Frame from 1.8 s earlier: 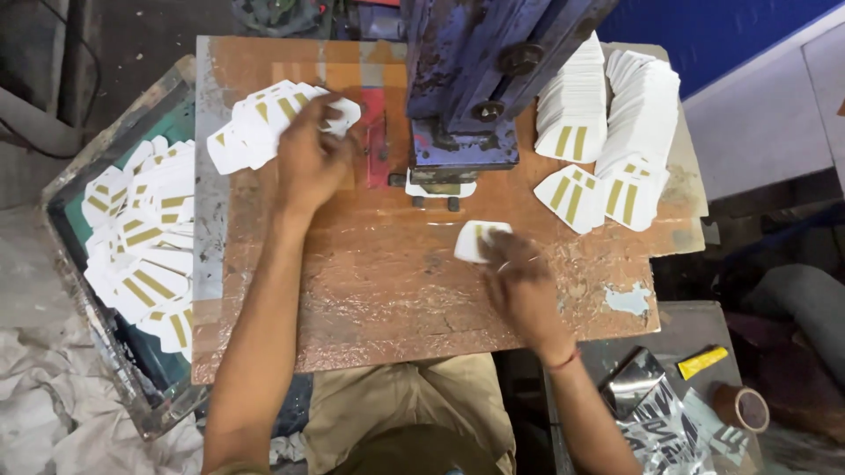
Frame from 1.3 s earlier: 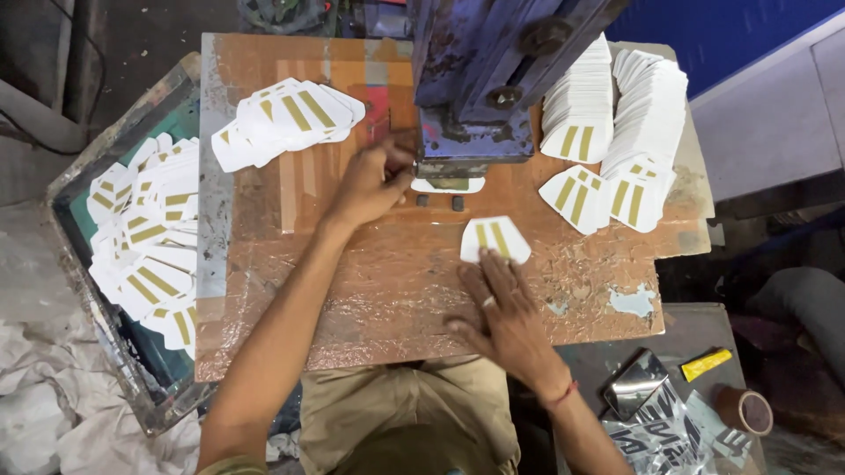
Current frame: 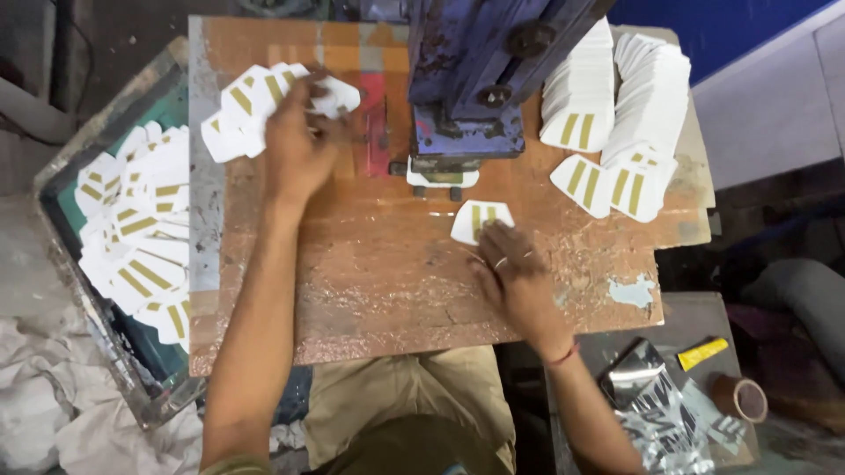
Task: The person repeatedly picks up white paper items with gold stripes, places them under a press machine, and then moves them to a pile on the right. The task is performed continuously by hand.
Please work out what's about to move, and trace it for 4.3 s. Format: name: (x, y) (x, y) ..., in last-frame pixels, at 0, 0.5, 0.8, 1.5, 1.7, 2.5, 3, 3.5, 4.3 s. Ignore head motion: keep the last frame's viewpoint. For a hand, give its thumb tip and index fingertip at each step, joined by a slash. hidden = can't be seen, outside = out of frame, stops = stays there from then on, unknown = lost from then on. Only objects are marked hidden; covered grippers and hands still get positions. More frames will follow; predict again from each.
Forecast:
white card with gold stripes: (442, 174) (445, 173) (307, 88) (283, 93) (283, 93) hidden hidden hidden hidden
white card with gold stripes: (482, 223) (497, 207) (450, 171) (443, 172) (443, 172) (334, 94) (301, 98) stops
white card with gold stripes: (584, 185) (584, 185) (584, 185) (591, 179) (493, 222) (465, 177) (447, 172) (447, 172) (403, 142)
fanned stack of white cards: (647, 123) (647, 123) (647, 123) (647, 123) (647, 123) (647, 123) (647, 123) (653, 136) (628, 136)
left hand: (338, 117)/(325, 76) (409, 166)/(409, 141) (277, 95)/(264, 68) (301, 101)/(277, 62) (331, 118)/(334, 78) (305, 100)/(299, 81) (299, 106)/(278, 66) (320, 110)/(295, 59) (384, 151)/(386, 146)
right hand: (471, 261)/(478, 240) (455, 287)/(472, 226) (414, 247)/(423, 193) (589, 182)/(587, 180) (485, 262)/(489, 245) (426, 244)/(436, 195) (611, 203)/(662, 171) (584, 215)/(635, 187) (478, 284)/(484, 257)

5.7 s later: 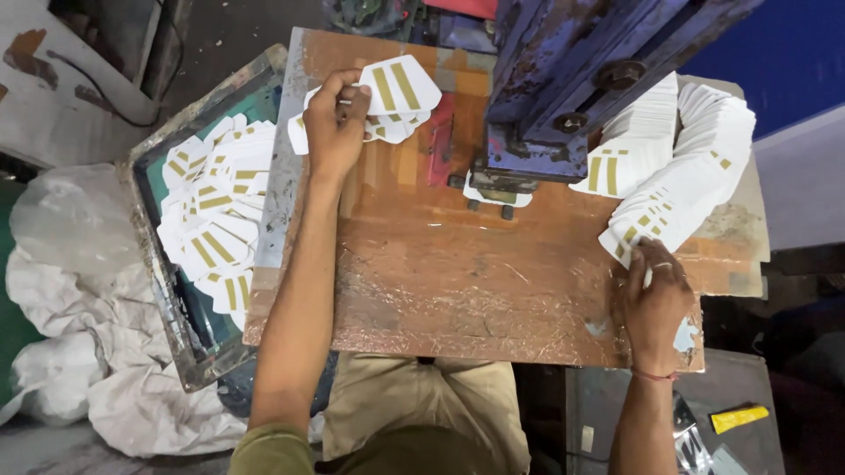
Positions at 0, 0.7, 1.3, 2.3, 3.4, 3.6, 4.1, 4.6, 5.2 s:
white card with gold stripes: (399, 87) (366, 95) hidden hidden hidden hidden hidden hidden hidden
white card with gold stripes: (498, 191) (497, 185) (401, 88) (385, 102) hidden hidden hidden hidden hidden
white card with gold stripes: (629, 245) (553, 216) (501, 191) (505, 191) (403, 103) (403, 103) (403, 103) hidden hidden
white card with gold stripes: hidden (635, 247) (635, 247) (543, 252) (500, 193) (500, 193) (503, 191) (388, 97) (380, 100)
white card with gold stripes: hidden hidden hidden (641, 244) (640, 244) (564, 255) (556, 227) (500, 193) (497, 195)
left hand: (364, 85)/(366, 72) (458, 173)/(467, 148) (367, 93)/(370, 78) (465, 176)/(467, 163) (385, 105)/(379, 72) (419, 121)/(417, 85) (465, 178)/(471, 162) (378, 107)/(367, 71) (391, 112)/(381, 78)
right hand: (631, 252)/(630, 248) (494, 284)/(519, 226) (509, 274)/(514, 256) (492, 320)/(515, 269) (626, 251)/(624, 246) (553, 275)/(559, 262) (495, 300)/(523, 245) (457, 256)/(476, 214) (621, 255)/(618, 240)

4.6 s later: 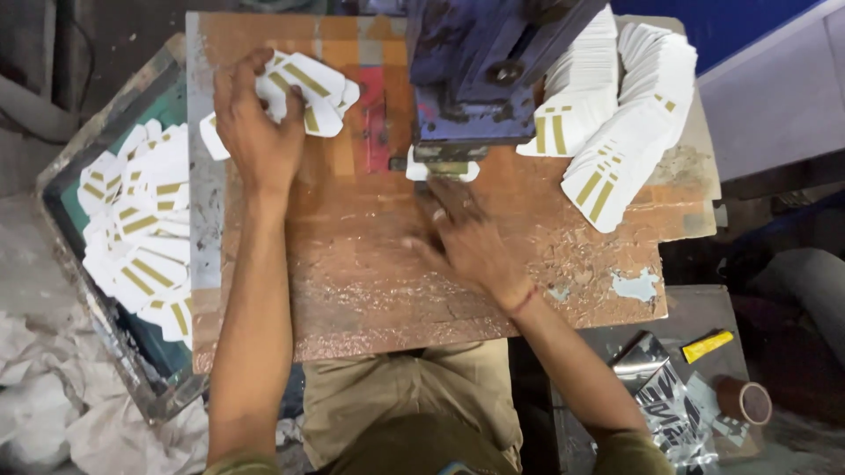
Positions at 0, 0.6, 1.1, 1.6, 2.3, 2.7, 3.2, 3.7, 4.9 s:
white card with gold stripes: (442, 168) (440, 170) (435, 167) (299, 87) (295, 87) (295, 87) hidden hidden hidden
white card with gold stripes: (595, 197) (588, 199) (486, 220) (445, 169) (440, 170) (440, 170) (288, 85) (284, 85) hidden
white card with gold stripes: hidden hidden (588, 204) (588, 204) (539, 199) (476, 227) (442, 168) (441, 168) (292, 74)
white card with gold stripes: hidden hidden hidden hidden (596, 194) (596, 194) (596, 194) (591, 193) (448, 162)
left hand: (292, 94)/(268, 56) (307, 98)/(286, 61) (395, 157)/(394, 137) (268, 94)/(262, 74) (293, 96)/(274, 52) (397, 157)/(392, 109) (254, 90)/(233, 54) (286, 91)/(265, 55) (263, 84)/(253, 57)
right hand: (408, 242)/(421, 194) (573, 212)/(569, 197) (445, 307)/(461, 244) (405, 242)/(417, 194) (549, 224)/(544, 219) (439, 317)/(455, 255) (405, 236)/(426, 197) (572, 204)/(593, 181) (411, 234)/(421, 181)

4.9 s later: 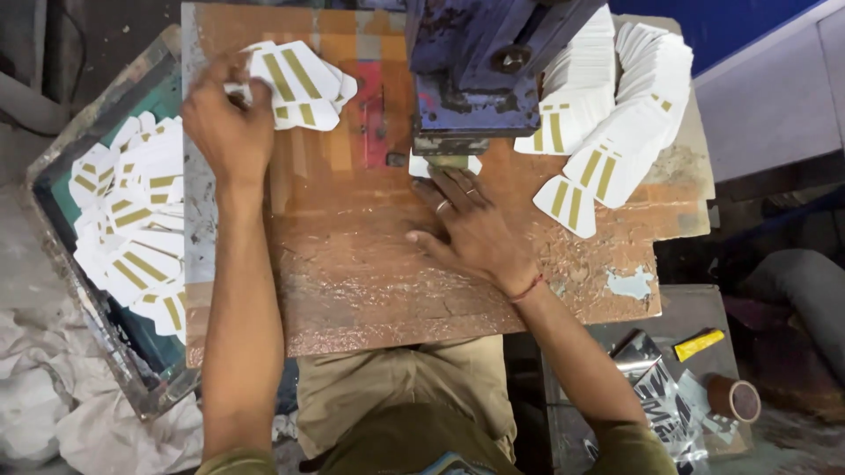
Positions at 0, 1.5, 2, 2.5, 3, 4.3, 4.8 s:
white card with gold stripes: (289, 75) (275, 92) hidden hidden hidden hidden hidden
white card with gold stripes: (445, 164) (435, 167) (295, 77) hidden hidden hidden hidden
white card with gold stripes: (566, 206) (497, 189) (443, 162) (440, 165) (440, 165) (278, 84) (281, 85)
white card with gold stripes: (599, 174) (599, 174) (599, 174) (602, 168) (476, 224) (437, 169) (437, 169)
white card with gold stripes: hidden hidden hidden hidden (581, 201) (570, 196) (480, 221)
left hand: (260, 85)/(251, 58) (393, 160)/(395, 134) (282, 83)/(258, 43) (301, 92)/(292, 64) (342, 116)/(338, 80) (303, 117)/(302, 88) (378, 136)/(379, 117)
right hand: (409, 235)/(418, 183) (455, 264)/(475, 207) (411, 226)/(422, 184) (574, 192)/(596, 156) (458, 266)/(463, 244) (555, 212)/(570, 189) (473, 259)/(475, 243)

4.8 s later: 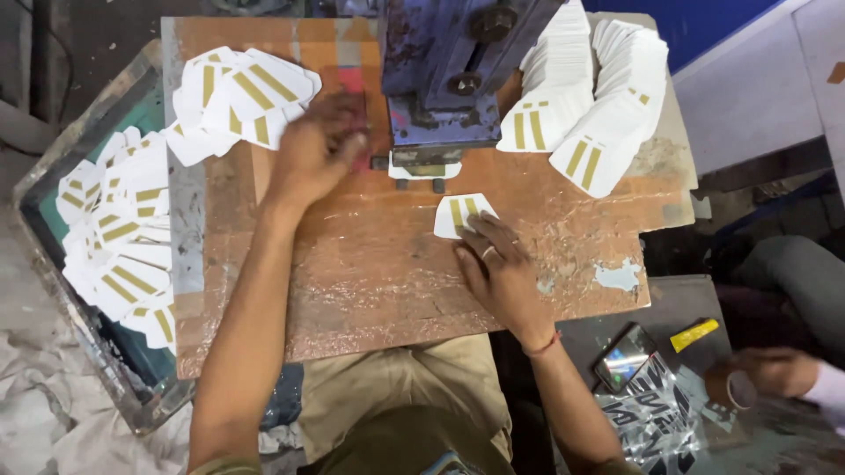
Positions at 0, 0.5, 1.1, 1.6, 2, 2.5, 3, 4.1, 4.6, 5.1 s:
white card with gold stripes: (424, 166) (377, 139) (267, 89) (259, 92) (259, 92) hidden hidden hidden hidden hidden
white card with gold stripes: (465, 216) (478, 184) (418, 167) (418, 167) (418, 167) (299, 93) (264, 100) (264, 100) hidden hidden
white card with gold stripes: (584, 164) (584, 164) (584, 164) (557, 176) (465, 218) (430, 167) (419, 169) (353, 114) (240, 80) (240, 80)
white card with gold stripes: hidden hidden hidden hidden (565, 192) (565, 192) (557, 187) (451, 155) (420, 165) (420, 165)
white card with gold stripes: hidden hidden hidden hidden hidden hidden hidden (562, 182) (562, 182) (494, 203)
left hand: (358, 137)/(358, 118) (366, 147)/(373, 142) (267, 97)/(239, 62) (261, 103)/(236, 62) (367, 157)/(363, 119) (277, 105)/(267, 84) (277, 105)/(249, 71) (330, 126)/(330, 111) (262, 96)/(233, 52) (294, 98)/(272, 61)
right hand: (460, 254)/(462, 239) (439, 264)/(458, 206) (407, 292)/(412, 239) (555, 188)/(560, 175) (444, 280)/(453, 242) (395, 238)/(404, 192) (517, 218)/(541, 186) (412, 230)/(426, 171) (447, 249)/(451, 208) (498, 231)/(501, 220)

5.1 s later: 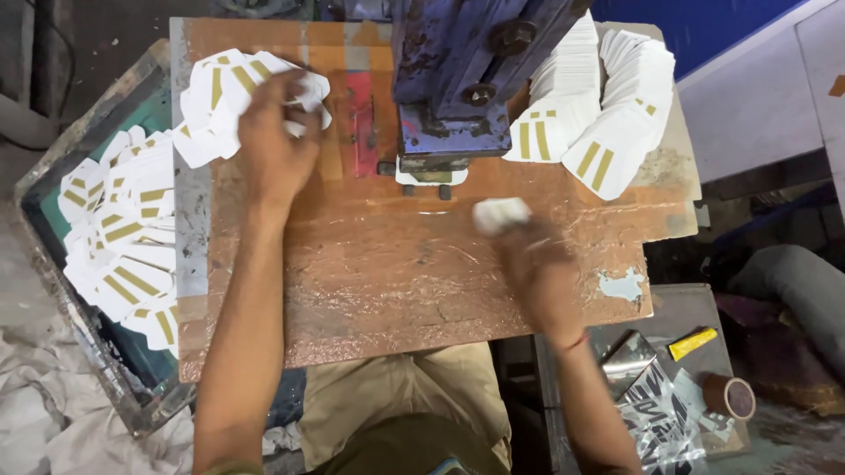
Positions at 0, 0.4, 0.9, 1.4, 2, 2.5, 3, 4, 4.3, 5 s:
white card with gold stripes: (432, 173) (432, 173) (287, 85) (283, 93) (283, 93) (283, 93) hidden hidden hidden hidden
white card with gold stripes: (502, 216) (477, 235) (435, 174) (430, 182) (430, 182) (364, 114) (276, 92) (276, 92) hidden hidden
white card with gold stripes: hidden (535, 147) (535, 147) (530, 148) (485, 237) (468, 169) (428, 175) (427, 174) (298, 99) (281, 99)
white card with gold stripes: hidden hidden hidden hidden (532, 188) (532, 188) (532, 188) (478, 214) (435, 175) (431, 177)
left hand: (309, 106)/(290, 70) (392, 171)/(387, 133) (258, 93)/(235, 73) (281, 111)/(255, 65) (372, 162)/(368, 130) (334, 119)/(331, 101) (281, 103)/(256, 64) (389, 167)/(390, 135) (269, 100)/(265, 81) (282, 101)/(265, 66)
right hand: (505, 244)/(507, 233) (444, 324)/(459, 263) (397, 249)/(406, 197) (529, 176)/(545, 118) (474, 285)/(482, 259) (429, 243)/(438, 184) (445, 262)/(451, 219) (440, 295)/(454, 236) (407, 241)/(416, 192) (538, 190)/(537, 169)

